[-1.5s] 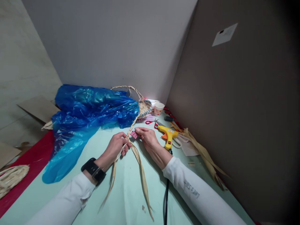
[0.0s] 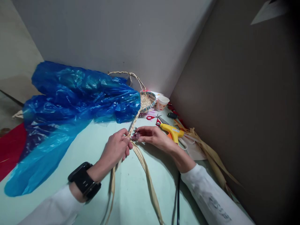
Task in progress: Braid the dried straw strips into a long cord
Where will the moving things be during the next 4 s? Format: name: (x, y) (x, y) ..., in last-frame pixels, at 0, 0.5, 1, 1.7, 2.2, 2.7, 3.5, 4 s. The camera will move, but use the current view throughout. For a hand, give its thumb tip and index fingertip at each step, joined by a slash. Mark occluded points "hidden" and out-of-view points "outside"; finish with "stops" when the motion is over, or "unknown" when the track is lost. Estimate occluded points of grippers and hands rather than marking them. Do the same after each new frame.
braided straw cord: (131, 128) (131, 128) (131, 129) (133, 131) (131, 136) (131, 138) stops
left hand: (131, 140)/(131, 141) (126, 138)/(126, 141) (126, 138)/(127, 143) (129, 143)/(129, 152) (134, 150)/(133, 157) (138, 155)/(134, 156) (133, 155)/(132, 163) (136, 162)/(136, 163)
right hand: (138, 140)/(135, 133) (135, 137)/(136, 138) (136, 133)/(135, 135) (137, 133)/(135, 126) (140, 149)/(141, 154) (138, 159)/(137, 160) (138, 152)/(135, 158) (138, 153)/(134, 157)

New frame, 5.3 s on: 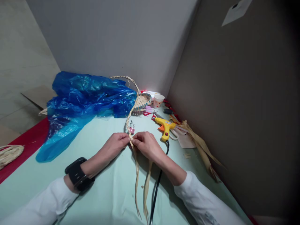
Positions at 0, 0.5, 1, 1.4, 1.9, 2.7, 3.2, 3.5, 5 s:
left hand: (132, 140)/(129, 145) (131, 141)/(127, 146) (129, 144)/(128, 147) (131, 145)/(129, 144) (125, 142)/(125, 151) (132, 147)/(130, 150) (134, 142)/(132, 147) (131, 144)/(127, 149) (132, 141)/(126, 146)
right hand: (134, 142)/(132, 146) (134, 149)/(129, 148) (134, 135)/(133, 141) (129, 140)/(130, 149) (132, 142)/(131, 148) (131, 141)/(130, 147) (133, 142)/(130, 148) (138, 146)/(133, 150) (137, 151)/(135, 150)

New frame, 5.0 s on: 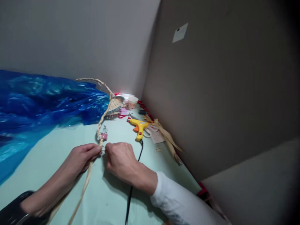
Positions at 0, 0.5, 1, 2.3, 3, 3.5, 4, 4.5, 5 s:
wide dried straw strip: hidden hidden (159, 122) (122, 168) (113, 172) (101, 166) (108, 180) (111, 183) (110, 180)
thin dried straw strip: hidden hidden hidden hidden hidden (155, 131) (155, 131) (155, 132) (155, 141)
right hand: (112, 156)/(110, 156) (152, 120)/(151, 119) (165, 123)/(163, 123) (103, 151)/(106, 151) (106, 151)/(106, 153) (141, 125)/(134, 130) unknown

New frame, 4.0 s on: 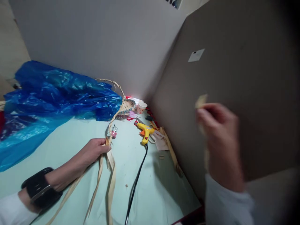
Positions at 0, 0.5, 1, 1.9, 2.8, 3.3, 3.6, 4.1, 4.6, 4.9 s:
wide dried straw strip: (112, 175) (114, 178) (114, 175) (117, 177) (124, 180) (122, 181) (123, 182) (118, 189) (119, 186) (135, 184)
thin dried straw strip: (163, 137) (161, 138) (160, 147) stops
left hand: (112, 149)/(109, 151) (113, 147)/(106, 149) (114, 147)/(109, 149) (114, 143)/(112, 143) (112, 147)/(110, 148) (112, 148)/(109, 150) (112, 147)/(110, 148) (113, 145)/(108, 151) (112, 145)/(108, 150) (112, 147)/(109, 153)

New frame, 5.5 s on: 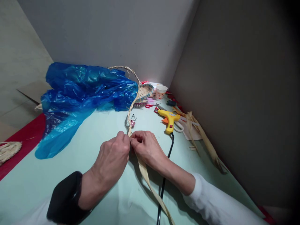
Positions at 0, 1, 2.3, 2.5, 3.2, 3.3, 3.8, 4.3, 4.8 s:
wide dried straw strip: (146, 178) (158, 176) (163, 205) (165, 206) (154, 177) (154, 175) (130, 180) (127, 178) (127, 179)
left hand: (124, 142)/(126, 146) (133, 142)/(132, 138) (137, 141)/(137, 148) (137, 142)/(138, 147) (133, 144)/(133, 148) (134, 144)/(135, 147) (135, 139)/(138, 139) (136, 136)/(132, 132) (131, 138)/(130, 149)

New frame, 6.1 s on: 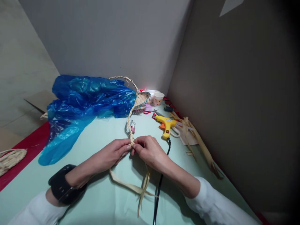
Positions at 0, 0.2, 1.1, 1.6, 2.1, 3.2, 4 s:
braided straw cord: (129, 128) (129, 128) (129, 126) (126, 127) (127, 128) (121, 126) (122, 127)
left hand: (134, 147)/(131, 154) (131, 146)/(131, 153) (131, 143)/(124, 151) (130, 145)/(128, 151) (130, 145)/(132, 154) unknown
right hand: (135, 146)/(132, 155) (136, 145)/(134, 154) (129, 166)/(123, 161) (129, 142)/(128, 145) (128, 143)/(135, 154) (122, 145)/(123, 147) (126, 144)/(132, 149)

